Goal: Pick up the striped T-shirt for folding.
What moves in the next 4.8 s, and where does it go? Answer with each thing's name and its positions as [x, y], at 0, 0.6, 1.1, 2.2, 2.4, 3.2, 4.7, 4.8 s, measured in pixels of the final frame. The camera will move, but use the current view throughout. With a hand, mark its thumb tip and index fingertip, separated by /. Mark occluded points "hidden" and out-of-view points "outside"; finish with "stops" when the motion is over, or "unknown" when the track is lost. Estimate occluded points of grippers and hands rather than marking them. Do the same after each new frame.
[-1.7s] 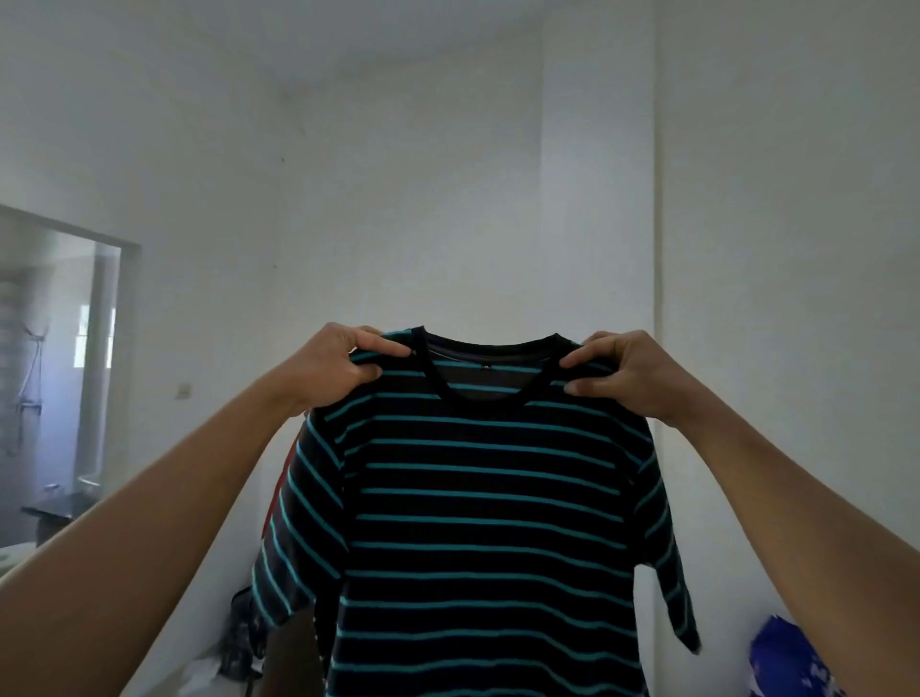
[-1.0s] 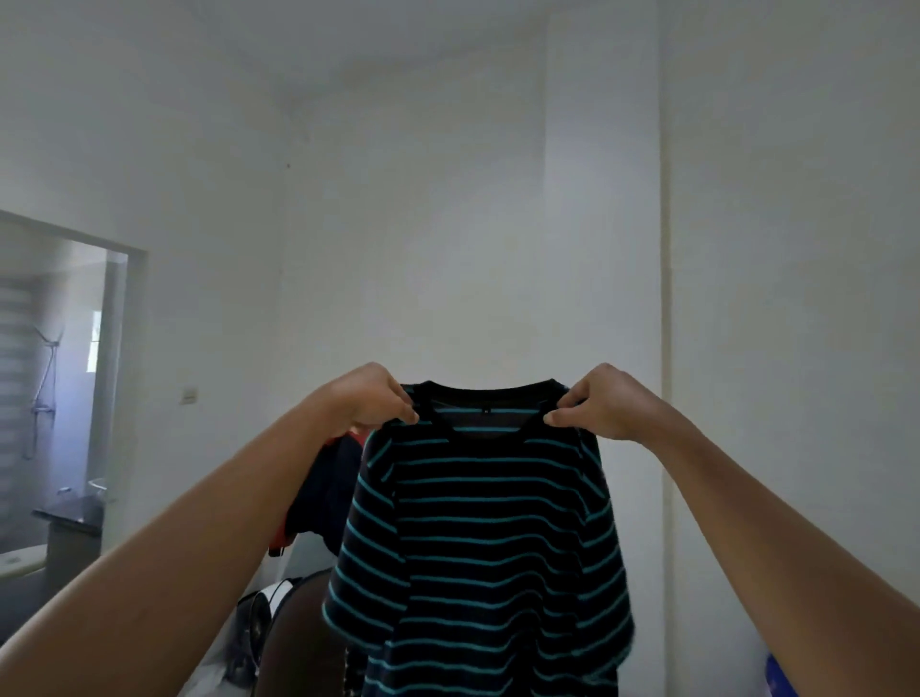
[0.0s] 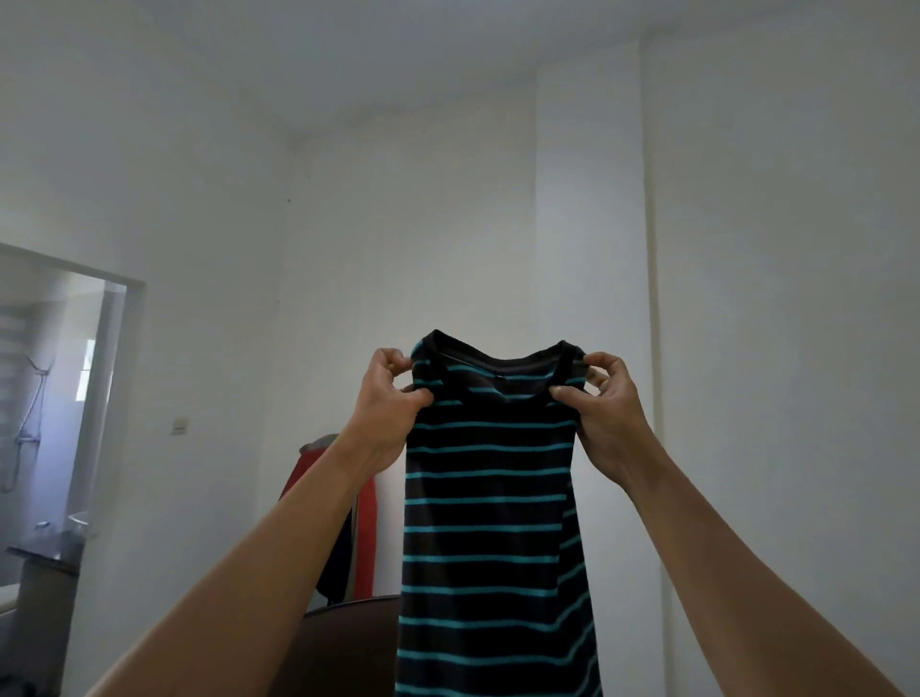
black T-shirt with teal stripes: [493, 532] [492, 517] [490, 532] outside outside outside outside outside
left hand: [430, 402]/[414, 372] [424, 374]/[408, 331] [428, 391]/[432, 377] [367, 653]/[384, 641] [354, 667]/[370, 658] outside outside outside
right hand: [551, 390]/[575, 362] [567, 374]/[566, 341] [569, 383]/[563, 376] [452, 646]/[437, 631] [433, 664]/[419, 659] outside outside outside

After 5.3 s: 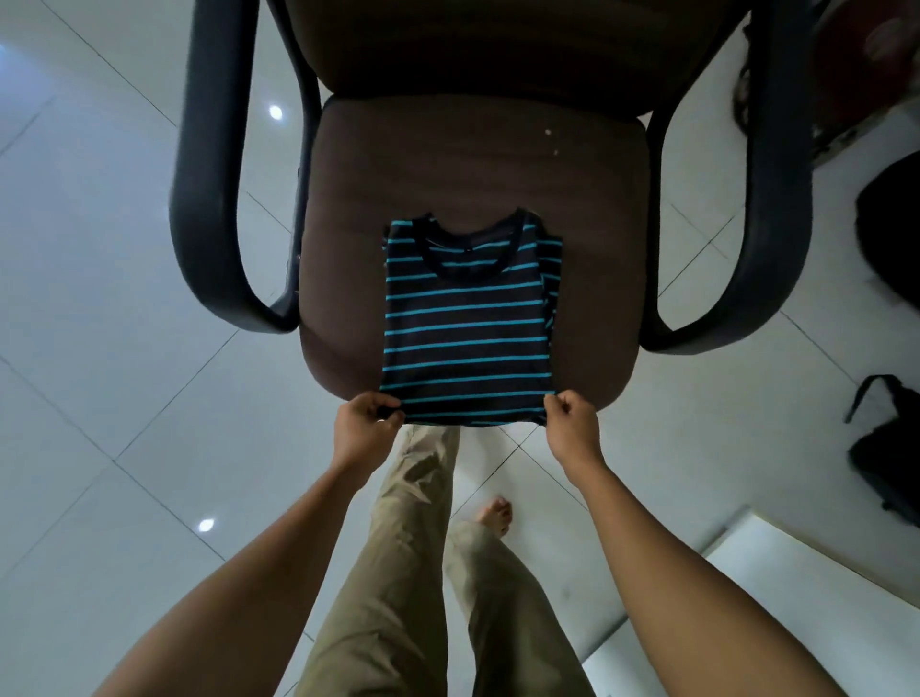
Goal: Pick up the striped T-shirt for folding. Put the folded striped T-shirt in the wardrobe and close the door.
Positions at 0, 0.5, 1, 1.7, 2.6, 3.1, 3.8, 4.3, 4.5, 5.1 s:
black T-shirt with teal stripes: [469, 323] [467, 322] [470, 317] [471, 310] [536, 397] outside hidden hidden hidden hidden
left hand: [400, 412]/[399, 407] [410, 288]/[405, 278] [426, 254]/[418, 240] [427, 256]/[413, 227] [486, 370]/[485, 327] [740, 662]/[799, 574] unknown
right hand: [549, 395]/[549, 415] [528, 276]/[531, 289] [538, 240]/[541, 249] [541, 244]/[552, 246] [605, 355]/[613, 323] outside unknown

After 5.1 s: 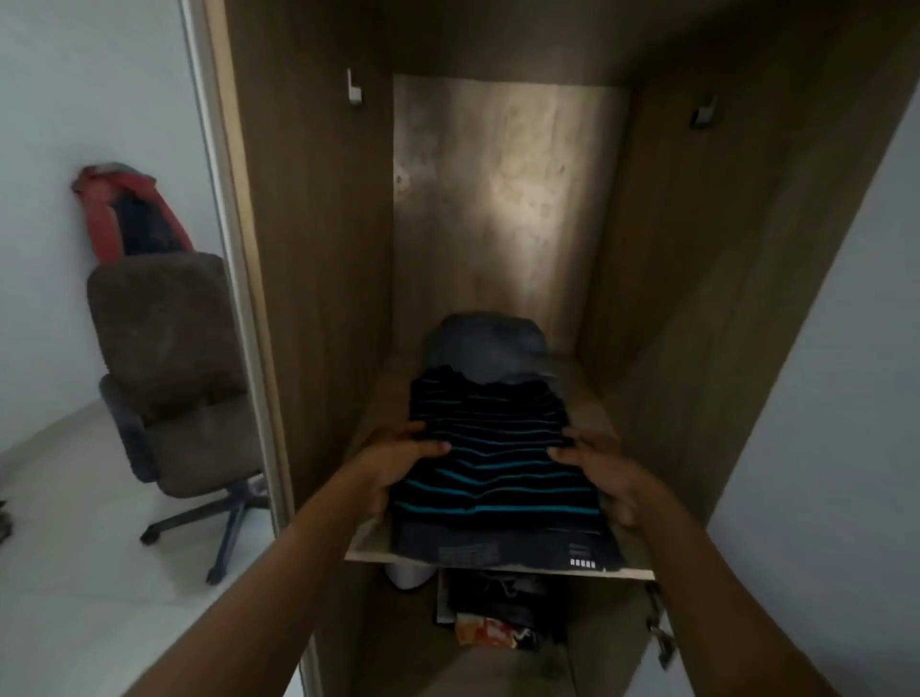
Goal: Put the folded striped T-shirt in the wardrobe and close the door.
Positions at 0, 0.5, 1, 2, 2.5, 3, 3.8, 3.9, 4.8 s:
black T-shirt with teal stripes: [493, 457] [520, 478] [514, 475] [498, 452] [557, 536] hidden hidden hidden hidden
white wardrobe door: [841, 489] [841, 489] [841, 489] [841, 489] [841, 489] [841, 489] outside outside [579, 234]
left hand: [458, 442]/[441, 422] [446, 496]/[447, 473] [462, 421]/[441, 402] [495, 486]/[469, 443] [501, 525]/[459, 458] outside unknown
right hand: [544, 450]/[557, 425] [573, 507]/[567, 470] [535, 423]/[550, 407] [520, 471]/[524, 456] [553, 500]/[551, 467] unknown

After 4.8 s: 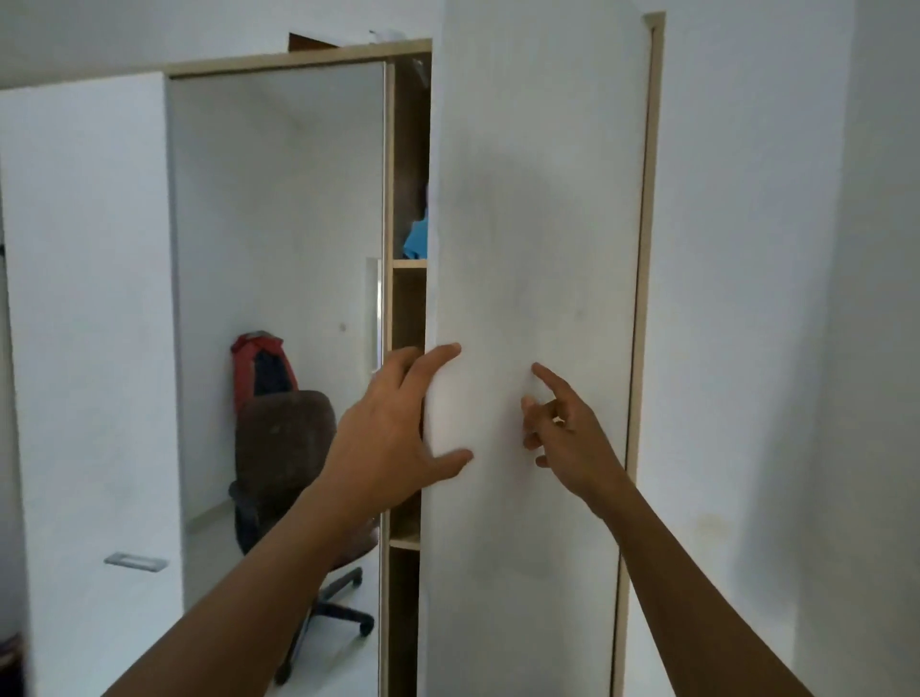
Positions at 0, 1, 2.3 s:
white wardrobe door: [529, 374] [543, 388] [555, 408]
left hand: [480, 456]/[454, 346] [429, 526]/[416, 438] [433, 528]/[418, 474]
right hand: [526, 394]/[532, 361] [461, 521]/[501, 447] [476, 530]/[496, 468]

